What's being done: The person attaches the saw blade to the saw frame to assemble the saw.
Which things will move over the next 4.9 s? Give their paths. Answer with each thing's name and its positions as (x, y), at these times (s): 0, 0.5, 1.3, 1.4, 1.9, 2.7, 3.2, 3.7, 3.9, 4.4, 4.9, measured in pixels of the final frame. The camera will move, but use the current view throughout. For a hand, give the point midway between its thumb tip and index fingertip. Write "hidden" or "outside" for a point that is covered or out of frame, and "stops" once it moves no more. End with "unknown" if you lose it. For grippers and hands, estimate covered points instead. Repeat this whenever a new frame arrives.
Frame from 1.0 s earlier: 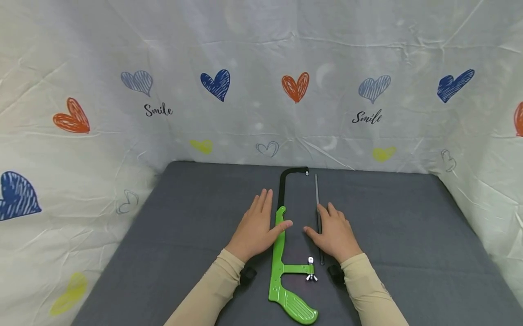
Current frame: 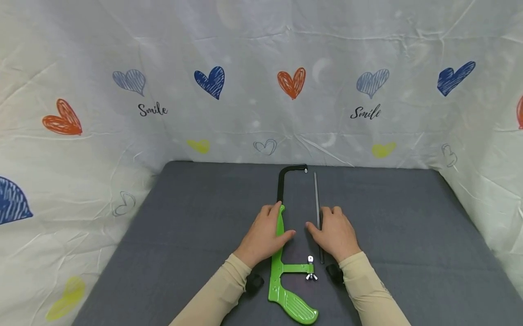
right hand: (299, 214) (304, 222) (308, 229) (308, 229) (305, 231) (306, 231) (301, 221) (296, 219) (296, 219) stops

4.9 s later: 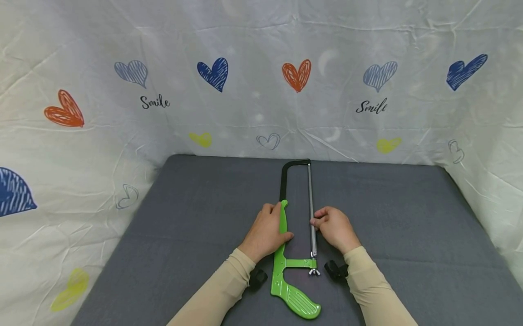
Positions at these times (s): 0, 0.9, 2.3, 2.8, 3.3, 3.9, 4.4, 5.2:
left hand: (270, 215) (270, 214) (270, 241) stops
right hand: (297, 217) (297, 217) (300, 260) stops

